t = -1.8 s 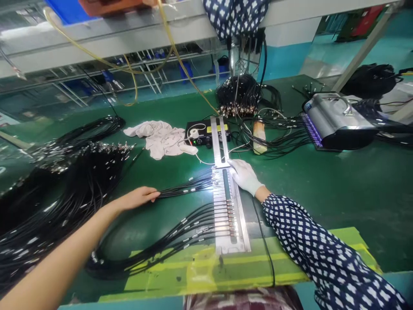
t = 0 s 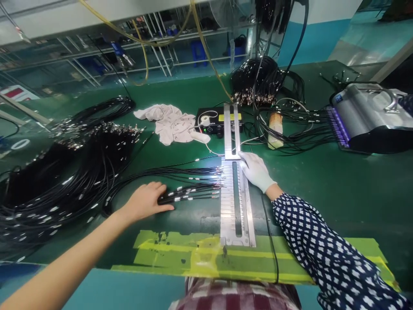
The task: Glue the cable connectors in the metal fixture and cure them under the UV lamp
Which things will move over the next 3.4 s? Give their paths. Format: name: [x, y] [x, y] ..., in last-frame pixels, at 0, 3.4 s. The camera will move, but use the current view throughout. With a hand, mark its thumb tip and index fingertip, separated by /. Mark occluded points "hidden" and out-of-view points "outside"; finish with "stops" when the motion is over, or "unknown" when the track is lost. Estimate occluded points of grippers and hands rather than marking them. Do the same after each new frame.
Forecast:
bundle of black cables with metal connectors: [113, 198] [7, 227]
left hand: [174, 205]/[164, 195] [81, 203]/[80, 189]

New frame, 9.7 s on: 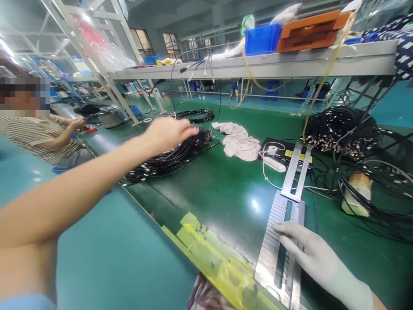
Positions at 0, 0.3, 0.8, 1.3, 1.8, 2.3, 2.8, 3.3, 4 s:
bundle of black cables with metal connectors: [158, 153] [177, 171] [169, 239] [203, 253] [211, 227] [221, 226] [191, 207] [205, 186] [217, 185]
left hand: [196, 135]/[184, 137] [211, 185]/[199, 193] [187, 267]/[181, 266] [167, 170]/[167, 171] [158, 149]/[153, 165] [171, 153]/[178, 165] [239, 177]/[236, 170] [265, 206]/[266, 195] [262, 209]/[263, 213]
right hand: [281, 238]/[273, 231] [270, 206]/[250, 214] [223, 170]/[219, 173] [253, 168]/[248, 187] [292, 214]/[261, 208] unknown

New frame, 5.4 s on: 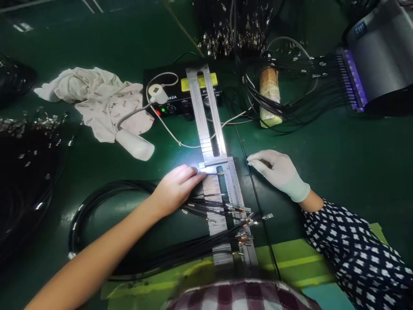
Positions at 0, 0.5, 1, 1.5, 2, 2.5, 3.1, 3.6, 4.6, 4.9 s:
bundle of black cables with metal connectors: [76, 237] [79, 235] [75, 238] [66, 250] [65, 252] [66, 247] [77, 240] [70, 254] [42, 288] [46, 279]
left hand: [196, 181]/[206, 176] [196, 181]/[205, 178] [204, 180]/[216, 174] [203, 195]/[206, 191] [185, 197]/[188, 194] [201, 185]/[208, 181] [202, 186]/[212, 180] [214, 184]/[224, 176] [163, 215]/[170, 212] [159, 208]/[167, 206]
right hand: [252, 161]/[247, 162] [252, 161]/[247, 162] [252, 160]/[247, 162] [253, 161]/[248, 163] [253, 161]/[248, 163] [252, 161]/[248, 163] [252, 160]/[248, 163] [252, 161]/[248, 163] [256, 173]/[250, 173] [255, 173]/[250, 173]

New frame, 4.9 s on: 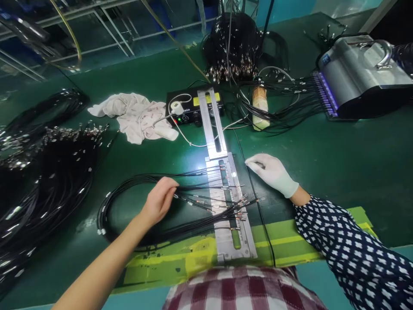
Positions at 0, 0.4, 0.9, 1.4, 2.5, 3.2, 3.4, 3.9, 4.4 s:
bundle of black cables with metal connectors: [103, 219] [110, 216] [117, 203] [124, 195] [105, 219] [107, 216] [113, 210] [122, 199] [120, 201]
left hand: [174, 187]/[180, 186] [179, 190]/[183, 187] [200, 180]/[211, 174] [200, 177]/[212, 171] [210, 186]/[212, 187] [206, 188]/[212, 184] [204, 183]/[212, 180] [205, 180]/[215, 177] [209, 188]/[222, 175]
right hand: [250, 163]/[246, 165] [249, 163]/[246, 165] [244, 162]/[240, 165] [243, 162]/[239, 164] [236, 192]/[236, 191] [239, 183]/[233, 181] [240, 181]/[234, 181] stops

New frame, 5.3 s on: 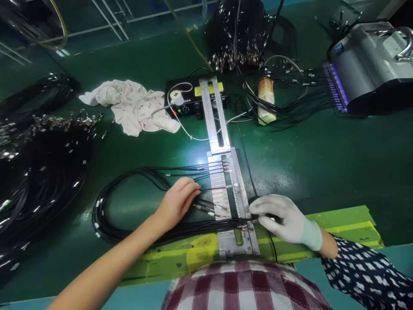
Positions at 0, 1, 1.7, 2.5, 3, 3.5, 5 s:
bundle of black cables with metal connectors: [99, 215] [109, 208] [117, 198] [122, 194] [125, 191] [112, 206] [104, 208]
left hand: [198, 192]/[203, 190] [213, 195]/[219, 189] [205, 178]/[212, 174] [208, 180]/[216, 175] [205, 187]/[217, 176] [216, 185]/[226, 178] [202, 199]/[206, 194]
right hand: [258, 212]/[251, 209] [249, 184]/[243, 184] stops

